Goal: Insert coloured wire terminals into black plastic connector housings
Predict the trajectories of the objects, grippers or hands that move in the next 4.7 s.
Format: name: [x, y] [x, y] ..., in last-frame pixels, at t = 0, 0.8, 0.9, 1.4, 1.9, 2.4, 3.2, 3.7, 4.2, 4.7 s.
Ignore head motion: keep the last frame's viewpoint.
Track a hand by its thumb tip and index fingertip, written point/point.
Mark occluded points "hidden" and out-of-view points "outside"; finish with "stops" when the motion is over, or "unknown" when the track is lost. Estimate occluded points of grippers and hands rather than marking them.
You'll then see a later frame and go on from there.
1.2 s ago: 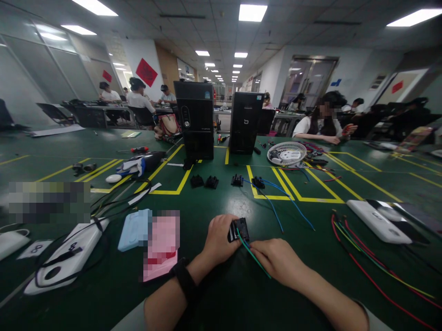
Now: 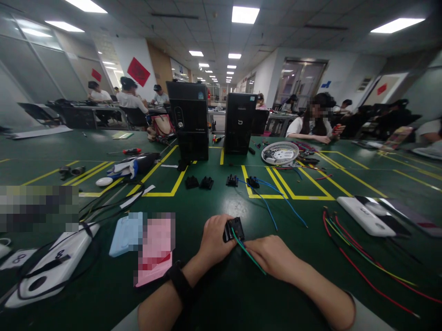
small blue screwdriver: [244, 243] [246, 243] [246, 240] [247, 245] [245, 241] [252, 235] [245, 233] [244, 235] [289, 208] hidden
right hand: [249, 251]/[250, 256] [251, 246]/[253, 252] [251, 242]/[251, 248] [250, 252]/[251, 258] [251, 244]/[246, 247] [245, 235]/[246, 235] [242, 237]/[241, 236] [242, 237]/[241, 239] [284, 209]/[281, 204] [294, 186]/[296, 185]

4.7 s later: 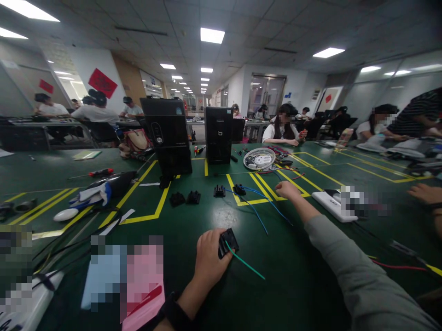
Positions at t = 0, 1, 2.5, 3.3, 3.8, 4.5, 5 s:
short green wire: [245, 264] [245, 264] [246, 258] [247, 257] [237, 248] [233, 251] [233, 245]

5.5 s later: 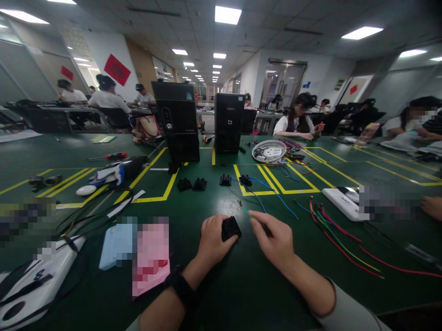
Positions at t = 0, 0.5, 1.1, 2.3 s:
black plastic connector housing: [231, 228] [232, 230] [235, 243] [220, 179]
left hand: [234, 235]/[230, 221] [235, 235]/[230, 220] [234, 249]/[237, 228] [219, 185]/[223, 175]
right hand: [253, 224]/[248, 216] [253, 216]/[250, 212] [254, 213]/[249, 209] [256, 210]/[249, 205]

